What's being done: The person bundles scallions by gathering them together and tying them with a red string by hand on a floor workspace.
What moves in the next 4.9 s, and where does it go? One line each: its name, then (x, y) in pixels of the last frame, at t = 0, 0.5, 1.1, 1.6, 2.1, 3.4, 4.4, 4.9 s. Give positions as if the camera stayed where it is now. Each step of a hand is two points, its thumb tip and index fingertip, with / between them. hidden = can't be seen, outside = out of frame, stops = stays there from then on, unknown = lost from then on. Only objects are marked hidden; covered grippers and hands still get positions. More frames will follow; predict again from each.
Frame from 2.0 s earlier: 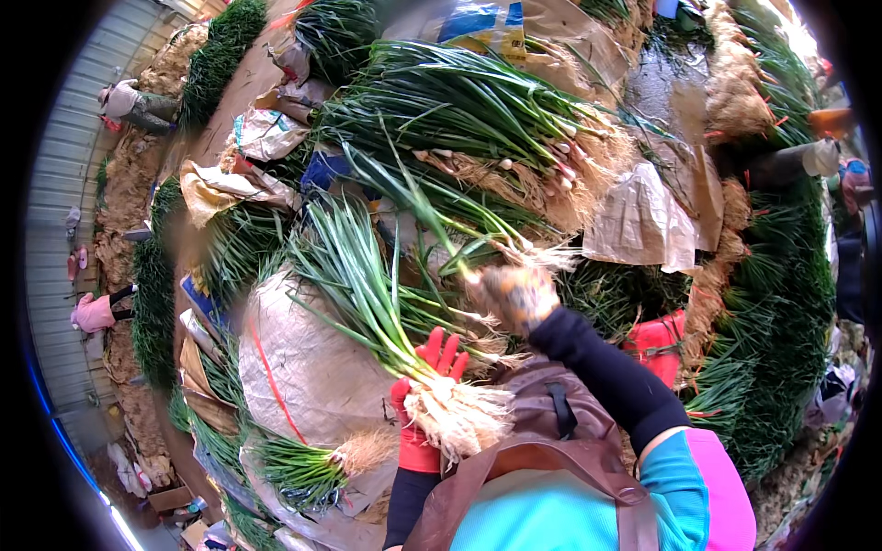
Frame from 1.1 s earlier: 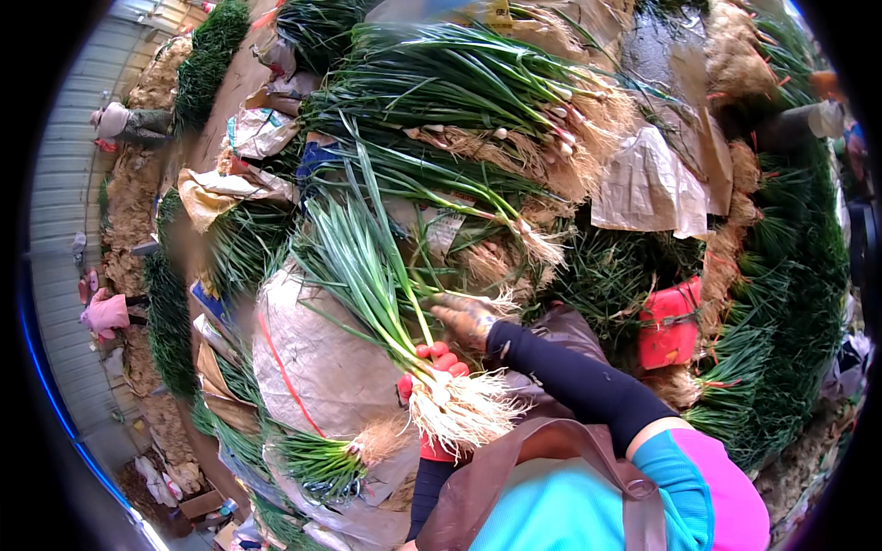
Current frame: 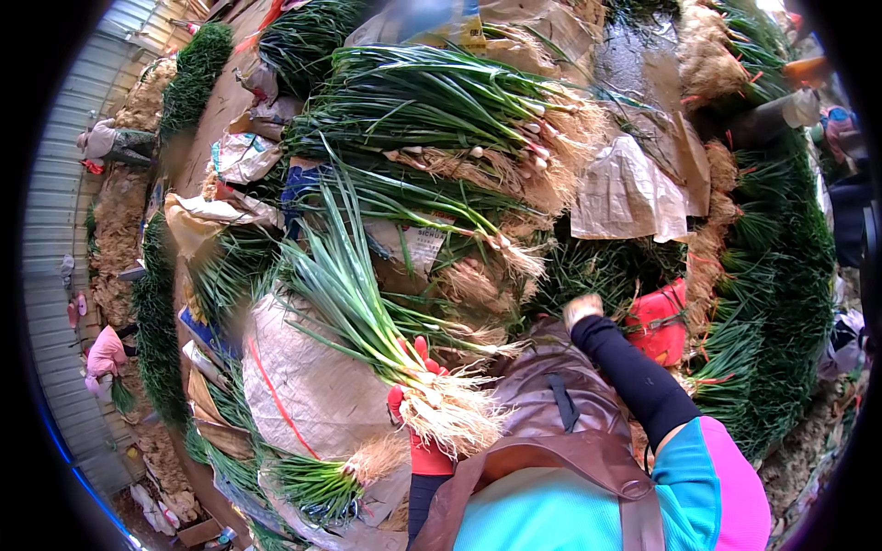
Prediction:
large bunch of scallions: (382, 342) (395, 342) (397, 340) (390, 341) (321, 377) (387, 350) (412, 309) (397, 298)
left hand: (395, 385)/(410, 343) (412, 379)/(429, 337) (418, 380)/(435, 345) (414, 385)/(431, 343) (361, 448)/(359, 383) (415, 397)/(432, 364) (460, 348)/(467, 299) (462, 329)/(469, 293)
right hand: (565, 317)/(572, 319) (477, 345)/(484, 344) (424, 303)/(429, 305) (426, 316)/(434, 318) (454, 282)/(453, 270) (449, 324)/(451, 334) (540, 303)/(536, 266) (483, 307)/(471, 271)

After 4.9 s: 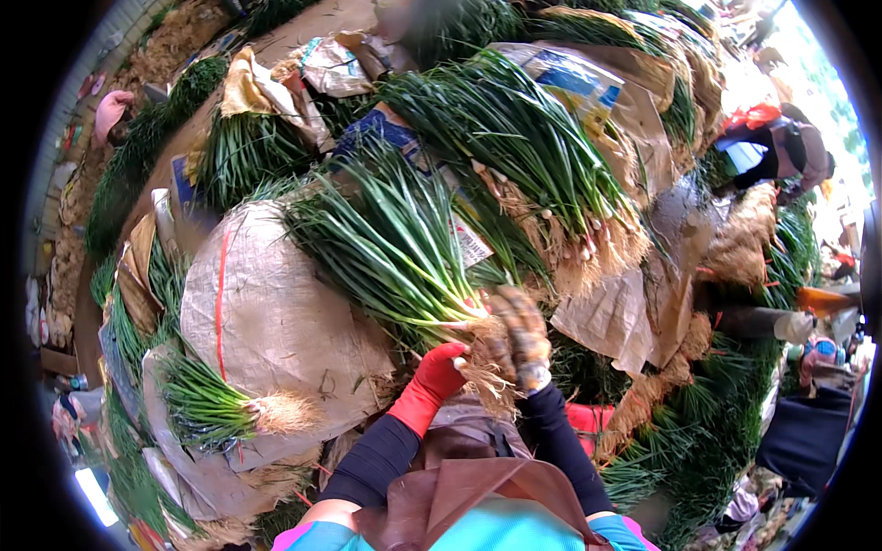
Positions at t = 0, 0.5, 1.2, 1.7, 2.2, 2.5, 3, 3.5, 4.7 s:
large bunch of scallions: (420, 287) (419, 284) (397, 309) (380, 313) (272, 308) (173, 350) (212, 394) (218, 407) (231, 312)
red string: (219, 306) (219, 306) (219, 306) (219, 306) (219, 306) (219, 306) (251, 323) (280, 338) (296, 283)
left hand: (456, 345)/(474, 319) (461, 351)/(469, 337) (437, 360)/(453, 333) (420, 368)/(438, 367) (330, 381)/(340, 357) (226, 406)/(218, 374) (244, 415)/(243, 393) (244, 426)/(246, 403) (279, 336)/(284, 345)
right hand: (496, 338)/(506, 304) (423, 314)/(432, 296) (555, 350)/(565, 342) (448, 376)/(454, 351) (353, 390)/(336, 369) (248, 397)/(215, 365) (259, 278)/(251, 269) (307, 302)/(294, 289) (293, 356)/(296, 343)

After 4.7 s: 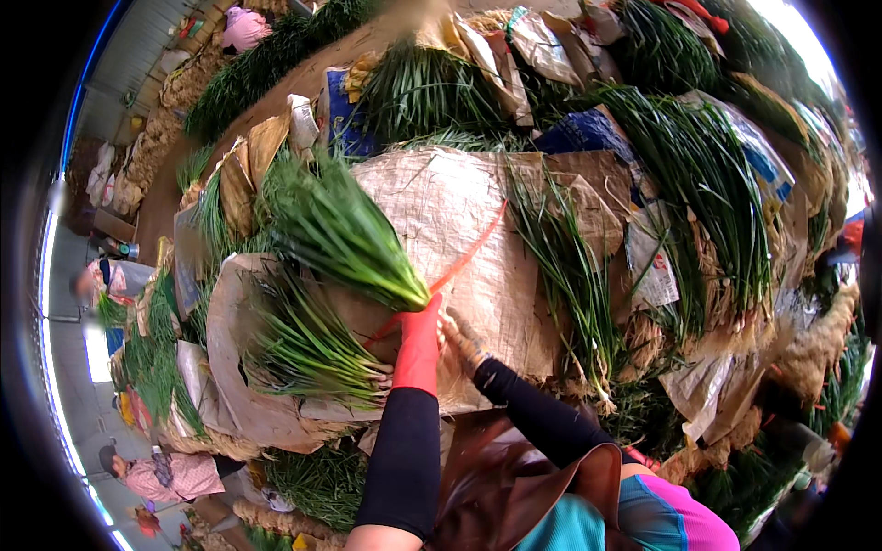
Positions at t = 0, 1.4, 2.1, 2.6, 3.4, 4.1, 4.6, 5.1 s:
large bunch of scallions: (372, 259) (391, 266) (402, 265) (420, 266) stops
small bunch of scallions: (576, 303) (576, 303) (570, 312) (609, 304) (561, 351) (559, 348) (517, 318) (565, 263)
left hand: (428, 303)/(427, 314) (440, 277)/(453, 259) (464, 278)/(469, 265) (549, 319)/(543, 328) (560, 409)/(571, 412) (542, 402)/(561, 422) (553, 359)/(563, 352) (588, 316)/(581, 315)
right hand: (437, 330)/(438, 314) (475, 378)/(471, 371) (587, 402)/(595, 399) (649, 378)/(639, 380) (584, 367)/(577, 369) (572, 372)/(567, 369) (607, 418)/(612, 417) (594, 379)/(597, 375)

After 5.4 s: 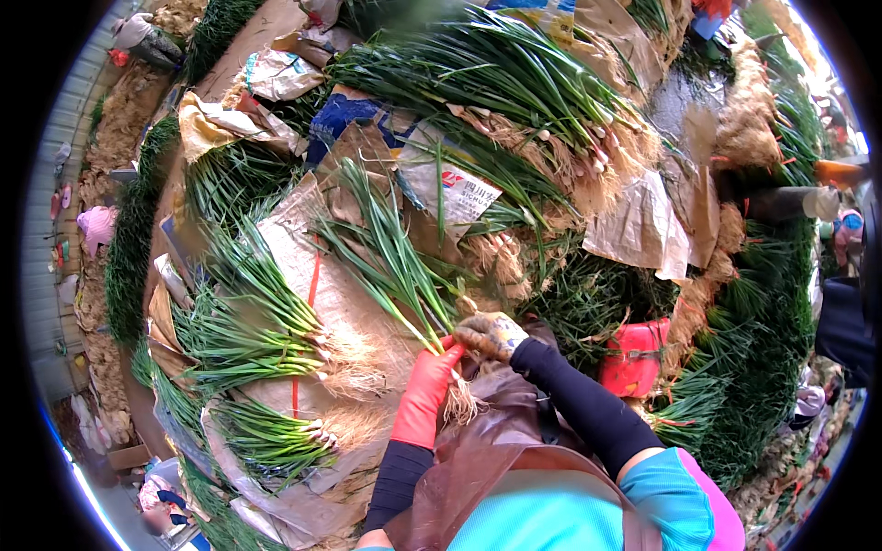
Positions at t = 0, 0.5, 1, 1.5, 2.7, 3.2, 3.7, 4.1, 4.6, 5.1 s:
small bunch of scallions: (416, 314) (389, 323) (401, 329) (383, 344) (457, 248) (440, 269) (426, 288) (440, 273) (418, 277) (455, 270)
left hand: (461, 343)/(464, 337) (430, 340)/(436, 324) (445, 360)/(445, 351) (419, 362)/(402, 340) (496, 269)/(509, 263) (476, 300)/(492, 291) (464, 316)/(473, 307) (480, 302)/(471, 279) (453, 299)/(459, 284) (498, 295)/(507, 288)
right hand: (460, 330)/(463, 324) (468, 312)/(482, 307) (436, 333)/(443, 333) (447, 297)/(428, 279) (500, 254)/(491, 245) (516, 278)/(512, 277) (483, 302)/(481, 303) (544, 266)/(541, 274) (566, 224)/(568, 221) (501, 255)/(501, 255)

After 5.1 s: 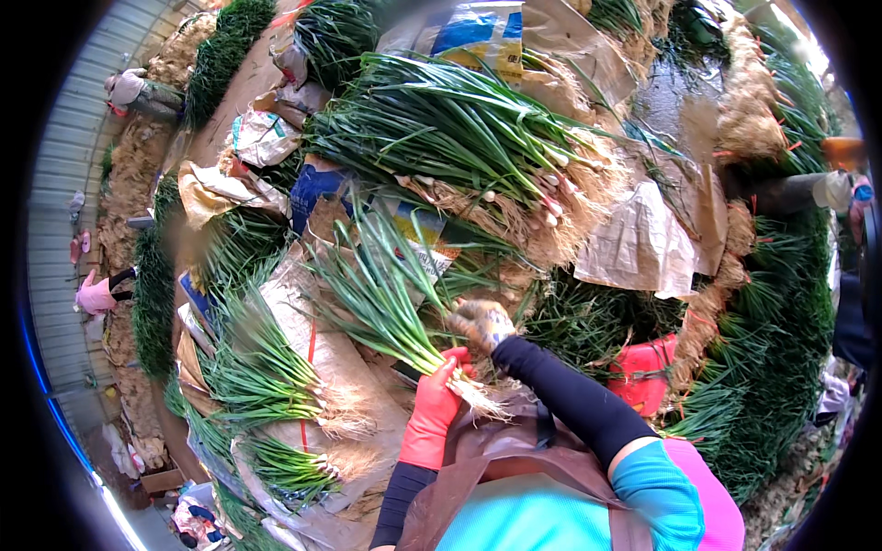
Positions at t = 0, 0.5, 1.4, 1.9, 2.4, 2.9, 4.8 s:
small bunch of scallions: (409, 342) (377, 343) (321, 382) (353, 369) (368, 359) (381, 351) (355, 342)
left hand: (450, 361)/(460, 352) (405, 353)/(394, 328) (343, 395)/(344, 365) (386, 380)/(390, 362) (402, 371)/(414, 360) (412, 361)/(425, 354) (385, 363)/(388, 353)
right hand: (449, 324)/(454, 320) (528, 229)/(539, 217) (479, 307)/(489, 298) (450, 347)/(462, 343) (396, 334)/(413, 336) (413, 320)/(414, 321) (482, 305)/(494, 297)

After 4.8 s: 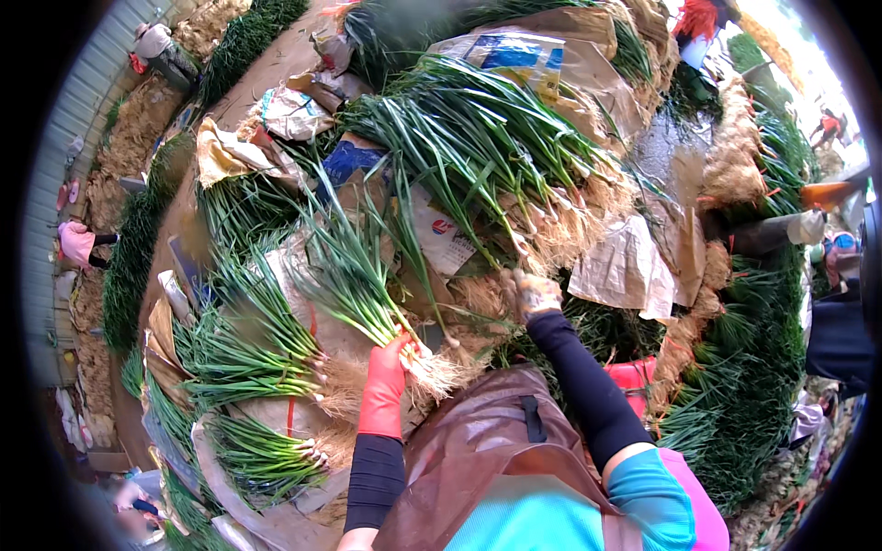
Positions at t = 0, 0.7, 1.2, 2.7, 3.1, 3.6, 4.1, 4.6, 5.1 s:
small bunch of scallions: (375, 311) (395, 309) (405, 300) (431, 257) (399, 259) (447, 250) (451, 262) (431, 269) (447, 265)
left hand: (403, 336)/(406, 327) (425, 328)/(434, 322) (433, 318)/(438, 300) (456, 284)/(465, 284) (420, 282)/(423, 263) (473, 283)/(487, 279) (475, 295)/(485, 292) (440, 300)/(462, 279) (473, 292)/(485, 285)
right hand: (508, 286)/(518, 281) (450, 310)/(456, 308) (507, 286)/(510, 286) (467, 248)/(457, 260) (514, 284)/(517, 277) (514, 251)/(493, 266) (478, 267)/(479, 255) (512, 225)/(524, 225) (488, 265)/(496, 271)

